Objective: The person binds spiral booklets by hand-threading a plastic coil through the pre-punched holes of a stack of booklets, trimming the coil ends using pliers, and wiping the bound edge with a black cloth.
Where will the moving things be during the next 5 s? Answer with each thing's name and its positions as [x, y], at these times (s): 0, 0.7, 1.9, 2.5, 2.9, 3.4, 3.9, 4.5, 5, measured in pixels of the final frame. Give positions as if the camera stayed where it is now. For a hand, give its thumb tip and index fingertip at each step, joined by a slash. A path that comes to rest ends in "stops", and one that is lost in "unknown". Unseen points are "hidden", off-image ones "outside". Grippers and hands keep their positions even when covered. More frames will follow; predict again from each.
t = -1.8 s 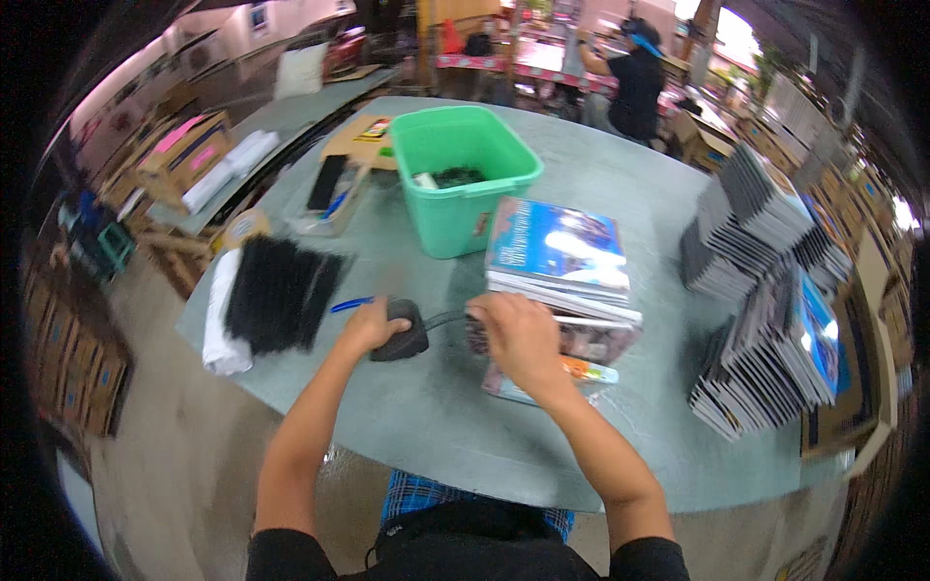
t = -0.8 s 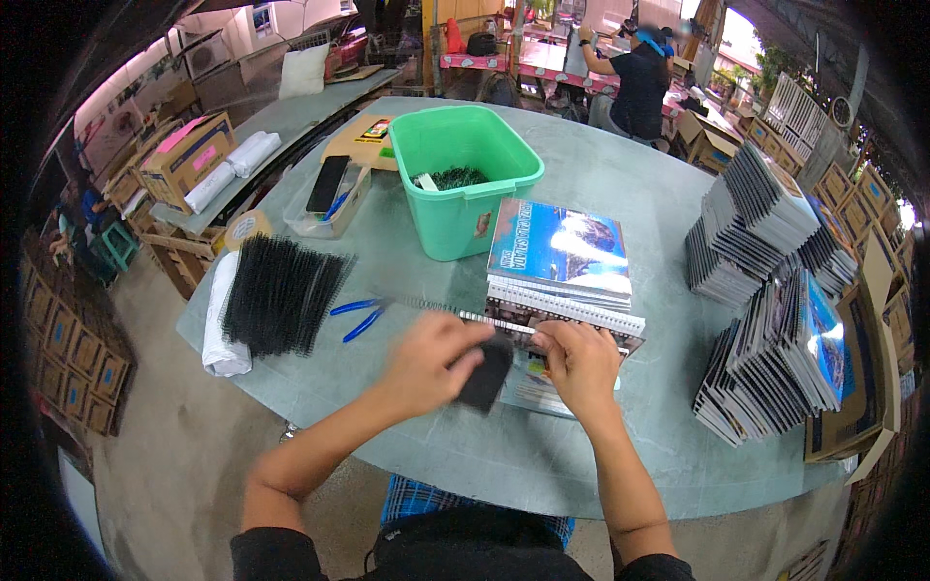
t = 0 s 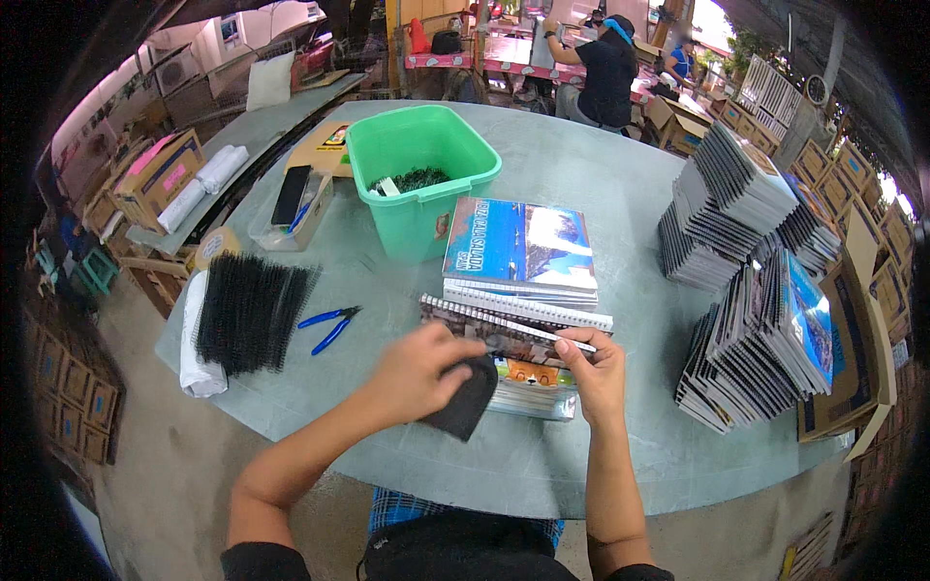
black rubber pad: [464, 398] [497, 363] [508, 458] stops
blue-handled pliers: [333, 324] [333, 324] [333, 324] [333, 324] [337, 319] [378, 355] [395, 343] [388, 359] [367, 336]
blue-covered booklet: [509, 336] [528, 335] [482, 339] [515, 342] [486, 337] [524, 344] [515, 346] [495, 335] [476, 368]
black spiral coil: [480, 315] [525, 322] [477, 325] [517, 335] [492, 330] [511, 330] [504, 334] [489, 319] hidden
left hand: [456, 368]/[467, 344] [491, 332]/[497, 305] [551, 363]/[570, 342] [526, 317]/[529, 286] [345, 322]/[328, 301] [381, 366]/[388, 354] [408, 358]/[404, 350] [402, 374]/[403, 357] [375, 349]/[357, 326]
right hand: [556, 341]/[557, 337] [554, 344]/[553, 338] [555, 354]/[552, 344] [559, 354]/[558, 339] [544, 353]/[546, 333] [427, 325]/[423, 305] [429, 323]/[416, 305] [431, 250]/[429, 210] [504, 395]/[486, 365]

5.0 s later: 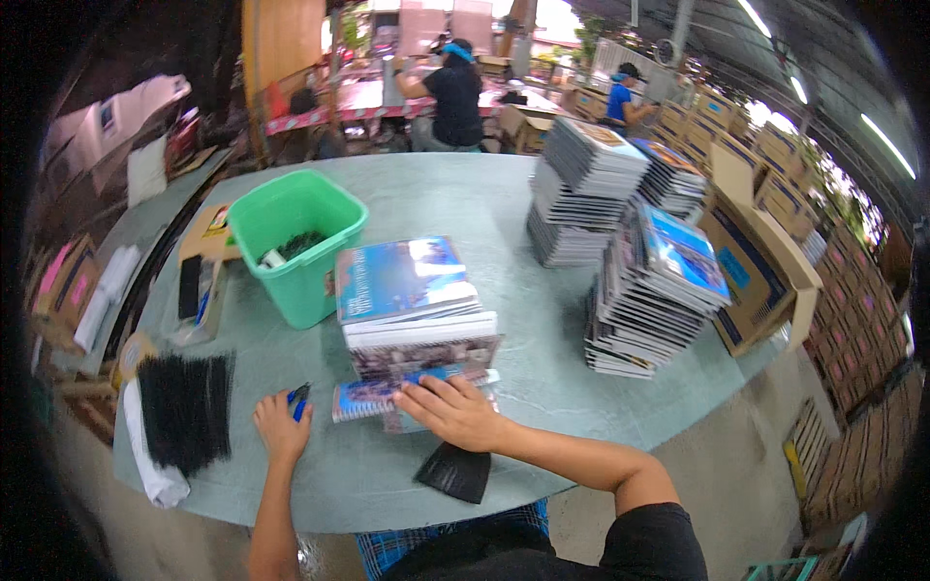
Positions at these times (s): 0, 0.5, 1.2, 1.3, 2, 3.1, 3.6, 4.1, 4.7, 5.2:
blue-covered booklet: [400, 395] [736, 196] [688, 250] stops
blue-covered booklet: [426, 354] [426, 354] [426, 354] [426, 354] [439, 351] [446, 361] [460, 355] [452, 356] [464, 358] [463, 358]
black spiral coil: hidden hidden hidden hidden hidden hidden [216, 389] [223, 378] [355, 416] [361, 366]
left hand: [309, 411]/[287, 395] [306, 407]/[283, 390] [335, 376]/[313, 352] [346, 369]/[326, 345] [398, 361]/[386, 355] [226, 423]/[216, 424] [212, 399]/[208, 408] [198, 373]/[191, 370] [365, 414]/[358, 369] [360, 372]/[356, 362]
right hand: [431, 410]/[407, 389] [674, 187]/[679, 181] [538, 294]/[538, 283] [520, 311]/[519, 303] [498, 302]/[487, 324] [514, 318]/[492, 333] [408, 362]/[400, 322] [390, 359]/[393, 344] [369, 377]/[383, 358] [381, 359]/[383, 347]

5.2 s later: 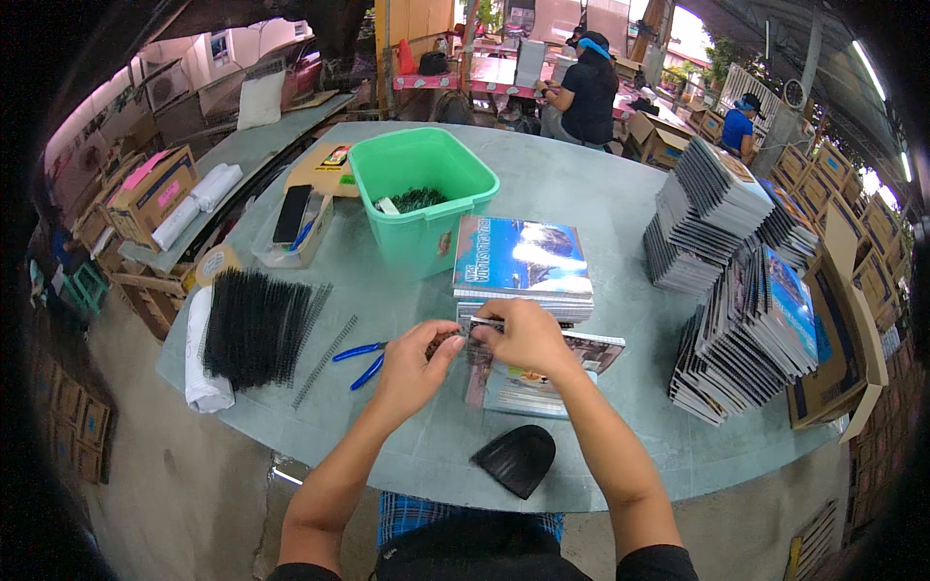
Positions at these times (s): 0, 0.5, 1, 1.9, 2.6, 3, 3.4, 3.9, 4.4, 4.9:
black rubber pad: [516, 459] [516, 459] [516, 459] [477, 363] [466, 322] [500, 406] [495, 322] [513, 313] [543, 319] [526, 456]
blue-covered booklet: [559, 353] [554, 357] [560, 349] [526, 336] [525, 349] [529, 338] [540, 345] [545, 346] [569, 349] [508, 340]
black spiral coil: [459, 334] [429, 399] [457, 323] [487, 311] [504, 319] [514, 323] [538, 332] [547, 338] [567, 342] [508, 322]
left hand: [458, 340]/[455, 329] [463, 329]/[462, 346] [453, 330]/[448, 324] [465, 345]/[481, 322] [462, 325]/[469, 296] [497, 378]/[508, 355] [504, 339]/[509, 314] [503, 291]/[497, 263] [530, 297]/[525, 271] [541, 426]/[552, 410]
right hand: [480, 332]/[485, 321] [484, 336]/[481, 325] [475, 328]/[479, 314] [547, 331]/[554, 333] [543, 339]/[544, 339] [571, 346]/[572, 330] [573, 336]/[575, 334] [565, 353]/[565, 340] [563, 363]/[557, 343] [569, 346]/[559, 334]

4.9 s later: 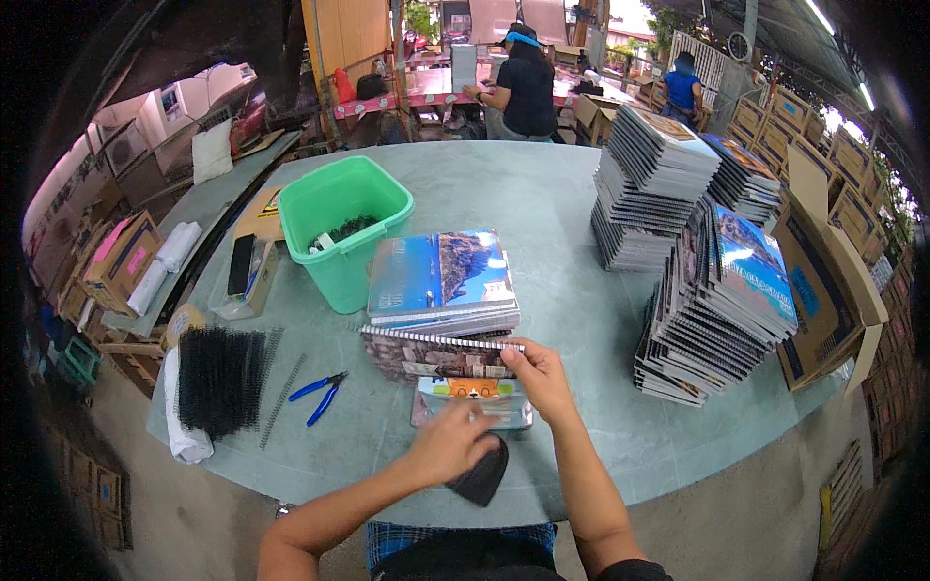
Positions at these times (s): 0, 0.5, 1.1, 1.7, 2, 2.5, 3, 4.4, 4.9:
blue-handled pliers: [321, 394] [321, 394] [330, 387] [358, 381] [357, 367] [358, 396] [367, 390] [348, 393] [352, 392]
blue-covered booklet: [440, 357] [426, 364] [448, 350] [438, 365] [439, 366] [481, 364] [456, 355] [758, 261] [764, 265]
black spiral coil: [439, 338] [426, 348] [439, 327] [437, 346] [440, 346] [475, 347] [454, 336] hidden hidden
left hand: [487, 440]/[496, 422] [521, 370]/[523, 355] [348, 402]/[341, 377] [370, 387]/[377, 387] [367, 382]/[369, 375] [363, 372]/[392, 388] [376, 399]/[387, 392] [357, 405]/[337, 380] [359, 400]/[341, 384]
right hand: [501, 354]/[492, 343] [515, 366]/[507, 360] [495, 346]/[491, 320] [385, 344]/[361, 328] [388, 343]/[381, 330] [393, 342]/[399, 328] [353, 213]/[362, 185] [791, 295]/[791, 298] [542, 278]/[534, 264]

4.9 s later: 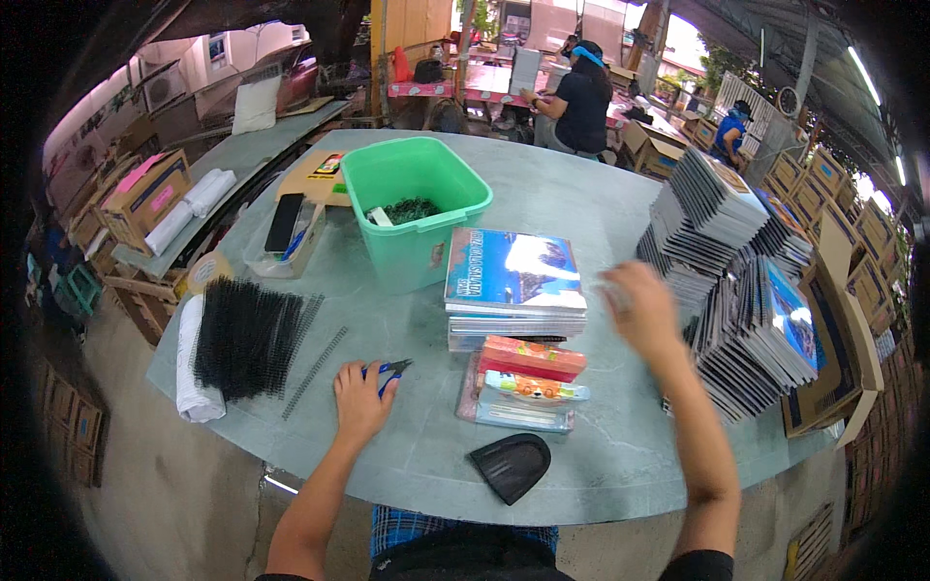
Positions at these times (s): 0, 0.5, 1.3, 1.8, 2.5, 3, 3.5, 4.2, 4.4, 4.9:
bunch of punched booklets: [514, 270] [524, 281] [531, 280] [534, 207] [535, 339] [524, 350] [532, 345] [516, 355] [524, 357] [544, 367]
black spiral coil: [314, 373] [314, 373] [314, 373] [314, 373] [314, 373] [314, 373] [314, 373] [314, 373] [318, 342] [322, 357]
right hand: [612, 294]/[607, 280] [478, 335]/[462, 306] [490, 342]/[478, 305] [538, 228]/[552, 202] [595, 387]/[599, 369] [582, 326]/[583, 328] [590, 330]/[584, 334] [596, 330]/[582, 329] [601, 337]/[595, 332] [491, 371]/[483, 348]

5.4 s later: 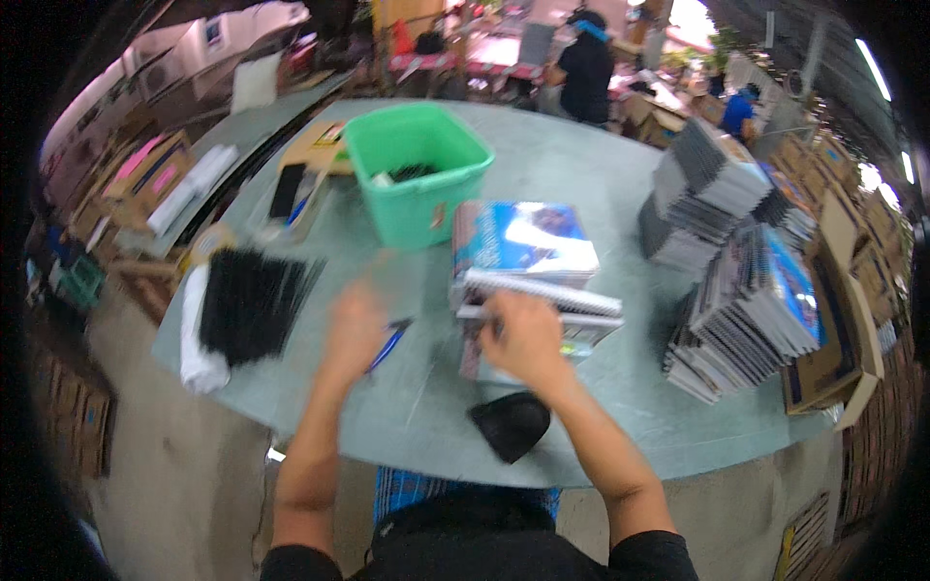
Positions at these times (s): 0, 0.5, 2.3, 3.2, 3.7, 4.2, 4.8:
black rubber pad: [510, 424] [510, 424] [515, 428] [461, 332] [487, 346] [500, 374] [521, 290]
bunch of punched booklets: [549, 308] [548, 298] [547, 302] [530, 295] [535, 291] [528, 294] [566, 301]
black spiral coil: [370, 315] [448, 307] [398, 308] [357, 303] [402, 279] [473, 295] [559, 307]
left hand: [389, 306]/[386, 262] [451, 316]/[448, 304] [523, 415]/[522, 385] [444, 313]/[451, 291] [468, 318]/[478, 295] [493, 344]/[503, 321] [501, 273]/[503, 248]
right hand: [491, 329]/[489, 310] [465, 305]/[482, 293] [466, 307]/[460, 285] [533, 303]/[535, 304] [534, 308]/[535, 307] [538, 312]/[541, 307] [564, 318]/[560, 309]

